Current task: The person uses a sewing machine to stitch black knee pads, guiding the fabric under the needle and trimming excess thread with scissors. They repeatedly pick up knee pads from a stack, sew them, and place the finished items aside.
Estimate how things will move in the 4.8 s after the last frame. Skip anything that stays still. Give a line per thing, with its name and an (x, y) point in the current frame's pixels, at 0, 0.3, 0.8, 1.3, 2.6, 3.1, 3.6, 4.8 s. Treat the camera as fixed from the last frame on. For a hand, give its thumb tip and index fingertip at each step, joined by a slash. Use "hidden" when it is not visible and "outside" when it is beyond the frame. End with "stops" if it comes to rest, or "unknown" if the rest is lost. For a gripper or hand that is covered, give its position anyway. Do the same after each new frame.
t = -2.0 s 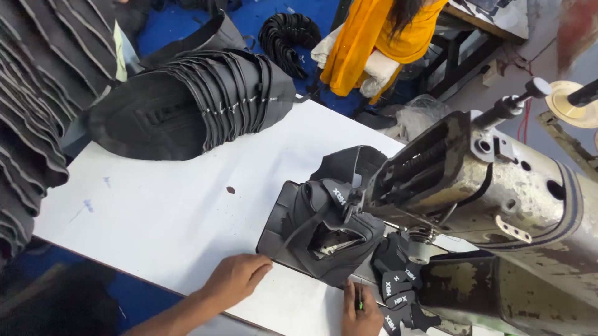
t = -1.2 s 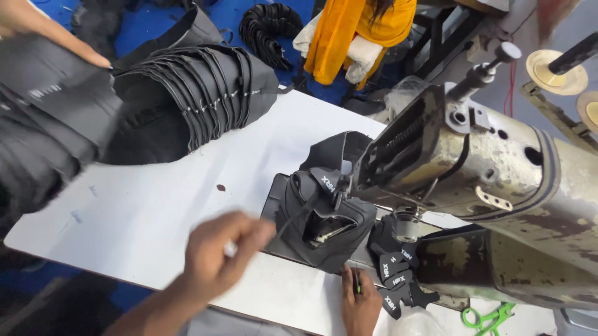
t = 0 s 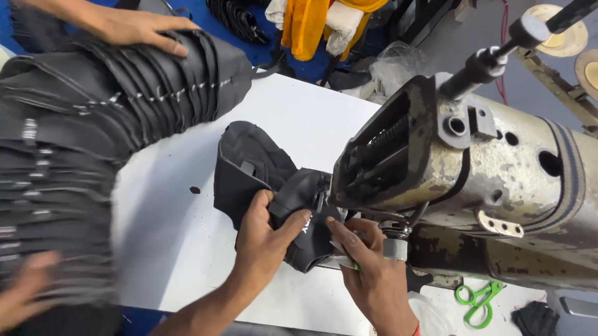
green-handled thread snips: (344, 259) (340, 256) (346, 257) (347, 260) (306, 301) (294, 223) (175, 305) (146, 210)
black HRX knee pad: (250, 168) (250, 168) (250, 168) (256, 168) (282, 190) (318, 120) stops
black HRX knee pad: (305, 217) (301, 220) (302, 219) (304, 227) (301, 232) stops
small stack of black knee pads: hidden (77, 299) (77, 299) (77, 299) (77, 299) (77, 299) (77, 299) (29, 324)
left hand: (308, 212)/(294, 205) (304, 214)/(289, 210) (306, 215)/(292, 210) (256, 214)/(234, 246) (198, 250)/(207, 227) (111, 239)/(165, 228) (176, 278)/(206, 274) (71, 284)/(53, 266)
right hand: (340, 255)/(331, 219) (335, 259)/(327, 219) (338, 255)/(331, 218) (340, 260)/(331, 221) (265, 326)/(300, 244) (269, 211)/(294, 188) (153, 321)/(164, 291) (134, 233)/(133, 190)

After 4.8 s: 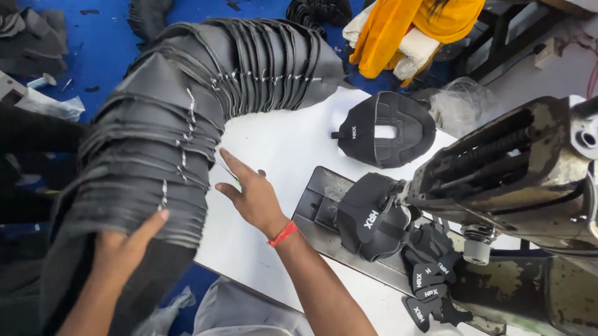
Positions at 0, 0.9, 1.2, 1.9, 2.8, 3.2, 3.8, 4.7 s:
green-handled thread snips: (229, 170) (259, 217) (263, 221) (309, 175) (427, 286) (431, 241) (426, 224) (427, 227)
black HRX knee pad: (372, 217) (372, 217) (372, 217) (372, 217) (393, 210) (384, 207) (377, 204) (377, 206)
small stack of black knee pads: (126, 238) (114, 236) (112, 252) (247, 144) (244, 151) stops
left hand: (162, 215)/(151, 197) (132, 219)/(120, 206) (137, 227)/(129, 230) (302, 140)/(285, 131) (378, 185)/(372, 173) (374, 226)/(378, 186) (375, 203)/(374, 193) (375, 217)/(371, 194)
right hand: (216, 187)/(223, 151) (252, 220)/(252, 207) (252, 222)/(254, 209) (293, 172)/(292, 181) (405, 264)/(400, 260) (440, 224)/(429, 212) (396, 223)/(406, 230) (395, 224)/(408, 228)

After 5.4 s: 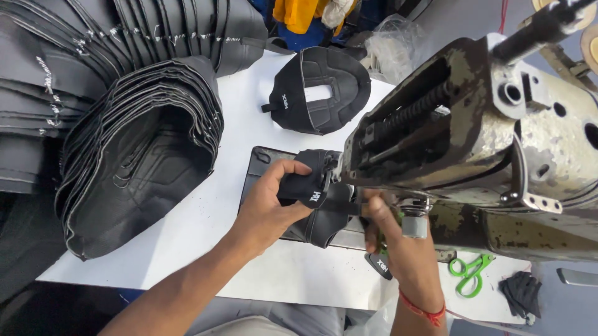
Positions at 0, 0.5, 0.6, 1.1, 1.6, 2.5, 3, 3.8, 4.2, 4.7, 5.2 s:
green-handled thread snips: (391, 219) (383, 208) (374, 208) (365, 204) (363, 203) (348, 236) (333, 255) (362, 216) (353, 225) (337, 246) (346, 235)
black HRX knee pad: (318, 196) (317, 196) (318, 195) (315, 193) (315, 186) (316, 173) (322, 170) (316, 163) (321, 163) (299, 186) (309, 192)
left hand: (314, 203)/(308, 175) (318, 202)/(308, 174) (318, 202)/(305, 170) (315, 199)/(318, 188) (312, 192)/(318, 177) (315, 194)/(318, 150) (319, 190)/(318, 140) (314, 182)/(276, 145) (308, 154)/(313, 154) (296, 219)/(317, 243) (282, 196)/(266, 156)
right hand: (376, 200)/(369, 196) (354, 201)/(358, 195) (342, 206)/(356, 194) (334, 202)/(342, 185) (333, 195)/(336, 192) (325, 225)/(337, 198) (321, 230)/(331, 205) (341, 199)/(346, 177) (335, 206)/(341, 182) (351, 226)/(335, 197) (355, 215)/(338, 194)

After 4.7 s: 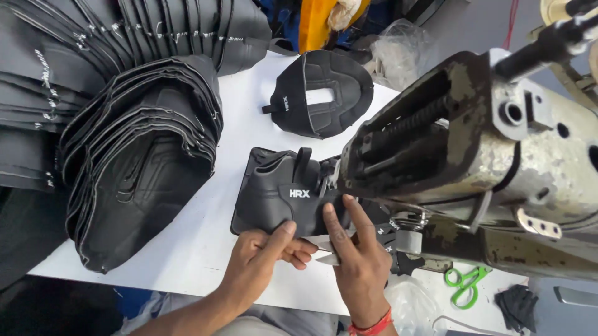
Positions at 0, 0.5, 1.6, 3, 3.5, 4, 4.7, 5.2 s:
green-handled thread snips: (329, 255) (338, 244) (344, 230) (383, 248) (390, 247) (381, 271) (407, 301) outside
black HRX knee pad: (288, 194) (295, 199) (300, 191) (305, 154) stops
black HRX knee pad: hidden hidden (151, 35) outside outside (128, 151) (326, 316) outside
black HRX logo patch: hidden hidden hidden hidden (394, 238) (369, 262) (360, 287) outside
left hand: (289, 226)/(309, 251) (273, 202)/(258, 162) (309, 172)/(314, 148) (191, 89)/(172, 35) (169, 35)/(185, 27) outside (264, 313)/(266, 278) outside
right hand: (345, 235)/(328, 206) (349, 224)/(332, 203) (351, 209)/(342, 190) (370, 243)/(385, 232) (385, 244)/(396, 238) (366, 261)/(366, 260) (364, 294)/(366, 285) outside

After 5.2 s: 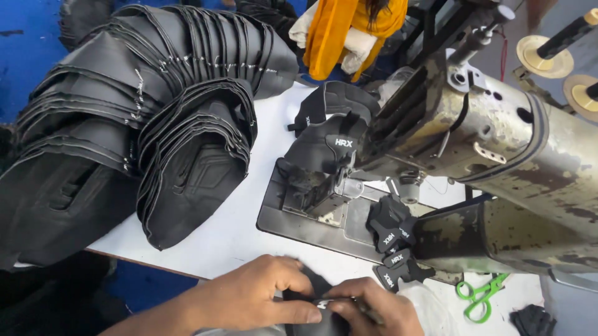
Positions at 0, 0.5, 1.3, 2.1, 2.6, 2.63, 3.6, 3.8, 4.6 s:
green-handled thread snips: (369, 311) (424, 284) (443, 300) (437, 308) (461, 309) (461, 308) (387, 288) (384, 287) (382, 246)
black HRX knee pad: (316, 303) (337, 294) (329, 283) (318, 245) (351, 269) (350, 266) (350, 264) (349, 263) (339, 256)
black HRX logo patch: (322, 302) (384, 281) (404, 273) (395, 294) (405, 288) (403, 287) (350, 267) (348, 266) (340, 255)
left hand: (317, 323)/(316, 298) (303, 280)/(307, 262) (329, 290)/(317, 264) (325, 250)/(315, 227) (354, 272)/(344, 247) (353, 267)/(343, 242) (347, 255)/(341, 237) (346, 255)/(338, 241) (342, 243)/(335, 234)
right hand: (333, 305)/(338, 292) (392, 281)/(388, 277) (406, 287)/(427, 254) (403, 303)/(419, 291) (423, 297)/(432, 288) (421, 296)/(430, 290) (354, 281)/(362, 276) (352, 280)/(359, 277) (344, 259)/(362, 227)

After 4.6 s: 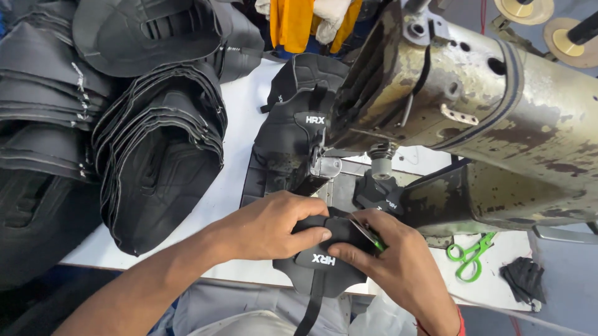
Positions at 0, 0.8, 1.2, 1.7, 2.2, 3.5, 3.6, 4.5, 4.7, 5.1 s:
green-handled thread snips: (369, 235) (363, 237) (368, 243) (356, 213) (352, 180) (353, 171) (353, 170) (345, 183) (348, 185) (341, 187)
black HRX knee pad: (320, 252) (314, 253) (311, 263) (304, 231) (306, 203) (301, 191) (300, 188) (302, 184) (305, 181) (300, 177)
black HRX logo patch: (326, 248) (319, 249) (316, 259) (308, 226) (308, 197) (301, 180) (301, 178) (295, 164) (296, 161) (299, 154)
left hand: (327, 236)/(320, 226) (316, 237)/(314, 224) (311, 245)/(306, 231) (303, 212)/(302, 207) (304, 183)/(306, 186) (290, 173)/(303, 170) (292, 170)/(300, 163) (304, 168)/(295, 142) (299, 173)/(290, 145) (297, 167)/(293, 132)
right hand: (331, 252)/(349, 216) (320, 251)/(351, 233) (328, 263)/(352, 236) (321, 229)/(346, 198) (319, 197)/(333, 167) (315, 184)/(329, 168) (315, 181)/(329, 166) (321, 191)/(327, 173) (336, 189)/(320, 170) (324, 177)/(341, 171)

